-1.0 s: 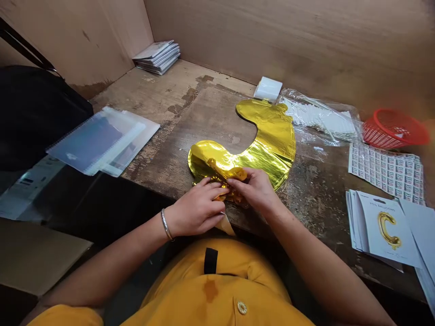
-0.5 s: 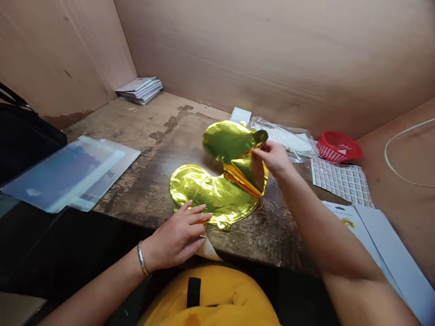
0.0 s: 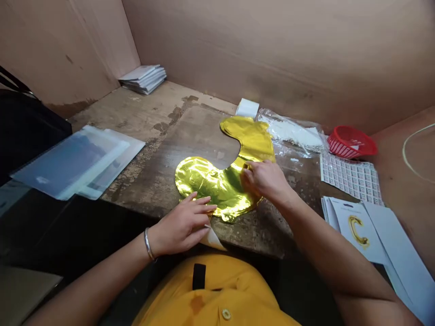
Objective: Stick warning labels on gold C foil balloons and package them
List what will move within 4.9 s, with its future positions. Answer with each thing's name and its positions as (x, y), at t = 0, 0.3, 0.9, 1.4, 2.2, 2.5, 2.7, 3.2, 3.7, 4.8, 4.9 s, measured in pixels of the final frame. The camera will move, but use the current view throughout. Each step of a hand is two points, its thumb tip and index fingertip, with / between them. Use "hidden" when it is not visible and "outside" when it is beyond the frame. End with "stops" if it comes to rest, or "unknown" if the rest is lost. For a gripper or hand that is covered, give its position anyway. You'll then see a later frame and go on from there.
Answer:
white label backing sheet: (213, 239) (218, 237) (202, 250) (201, 249) (200, 250) (199, 248) (196, 251) (212, 247) (208, 241) stops
left hand: (205, 229)/(207, 231) (206, 229)/(208, 234) (205, 237)/(203, 243) (206, 234)/(203, 243) (205, 233)/(205, 240) (201, 228)/(200, 246) (196, 224)/(198, 245) (198, 239)/(200, 242) stops
right hand: (250, 163)/(251, 163) (237, 215)/(234, 212) (210, 233)/(205, 229) (211, 235)/(203, 230) (211, 240)/(202, 234) (209, 242)/(202, 235) (208, 249)/(198, 245) (222, 203)/(222, 206) (213, 201)/(214, 206) (208, 202)/(214, 200) (215, 198)/(218, 195)

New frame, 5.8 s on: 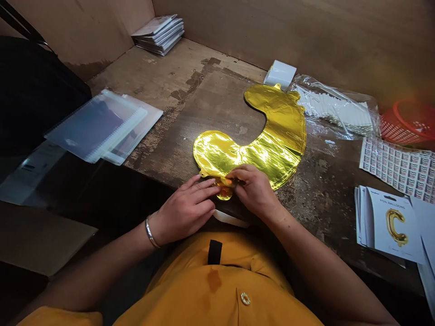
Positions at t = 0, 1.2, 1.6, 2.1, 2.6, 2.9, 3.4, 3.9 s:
gold C foil balloon: (251, 158) hidden (287, 108) (289, 114) (289, 114) hidden hidden hidden
gold C foil balloon: hidden (252, 163) (252, 163) (252, 163) (252, 157) (286, 119) stops
white label backing sheet: (230, 219) (234, 214) (235, 216) (229, 226) (231, 224) (235, 240) (335, 244) outside
left hand: (212, 209)/(213, 209) (219, 197)/(225, 198) (218, 200)/(220, 202) (199, 217)/(202, 219) (199, 215)/(203, 219) (212, 235)/(216, 242) (350, 254)/(350, 257) (405, 308)/outside

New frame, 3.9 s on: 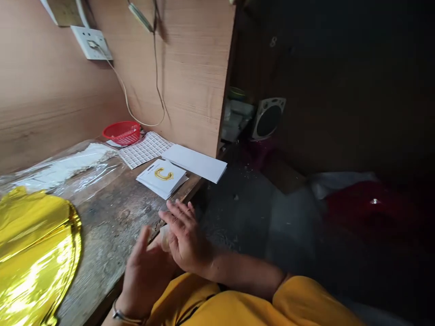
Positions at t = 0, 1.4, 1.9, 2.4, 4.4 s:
white label backing sheet: (164, 238) hidden (236, 198) (236, 198) hidden

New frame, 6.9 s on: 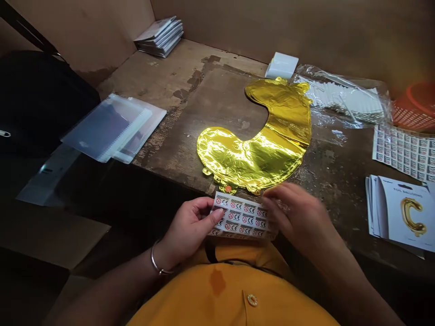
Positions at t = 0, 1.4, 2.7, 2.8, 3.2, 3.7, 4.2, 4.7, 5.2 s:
CE warning label sheet: (241, 217) (229, 215) (249, 232) (250, 231) (244, 219) (243, 215) stops
left hand: (226, 210)/(226, 209) (228, 214)/(237, 215) (233, 214)/(237, 218) (233, 215)/(238, 218) (223, 212)/(226, 189) (222, 204)/(223, 208) stops
right hand: (262, 202)/(262, 206) (234, 207)/(232, 214) (240, 208)/(239, 208) (237, 208)/(239, 213) (249, 176)/(247, 179) (238, 175)/(237, 180) (236, 176)/(236, 181) (234, 177)/(235, 182) (241, 187)/(231, 181)

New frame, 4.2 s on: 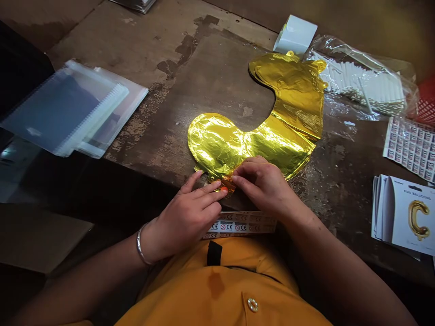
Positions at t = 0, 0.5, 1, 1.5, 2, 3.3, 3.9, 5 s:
gold C foil balloon: (251, 146) (251, 146) (251, 146) (260, 148) (267, 142) (304, 92) (299, 93) (299, 93)
CE warning label sheet: (240, 224) (239, 224) (239, 226) (238, 221) (246, 217) (252, 216) (263, 219) (239, 219)
left hand: (216, 210)/(218, 214) (216, 210)/(219, 214) (214, 212)/(217, 215) (209, 213)/(209, 213) (217, 204)/(214, 205) (223, 204)/(221, 207) (230, 214)/(227, 217) (239, 218)/(241, 208)
right hand: (235, 176)/(234, 182) (231, 176)/(233, 182) (240, 190)/(228, 183) (235, 178)/(236, 181) (236, 167)/(239, 174) (336, 67)/(334, 75) (334, 150)/(325, 139) (246, 221)/(241, 221)

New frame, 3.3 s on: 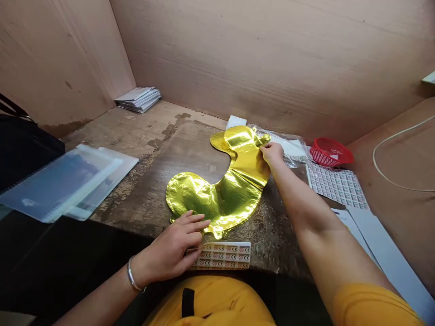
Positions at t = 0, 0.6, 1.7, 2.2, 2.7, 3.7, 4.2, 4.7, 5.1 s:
CE warning label sheet: (222, 255) (225, 254) (206, 257) (208, 250) (208, 260) (209, 258) (212, 261) (211, 259) (209, 258)
left hand: (197, 248)/(195, 252) (199, 255)/(197, 258) (205, 256)/(210, 248) (200, 265)/(210, 254) (204, 265)/(212, 255) (203, 264)/(211, 259) (200, 263)/(210, 253) (204, 258)/(206, 260) (205, 262)/(211, 263)
right hand: (258, 142)/(258, 146) (258, 194)/(254, 186) (211, 259)/(206, 258) (207, 260)/(206, 259) (211, 255)/(210, 263) (213, 255)/(212, 260) (219, 250)/(216, 254) (222, 252)/(217, 251) (212, 256)/(212, 262)

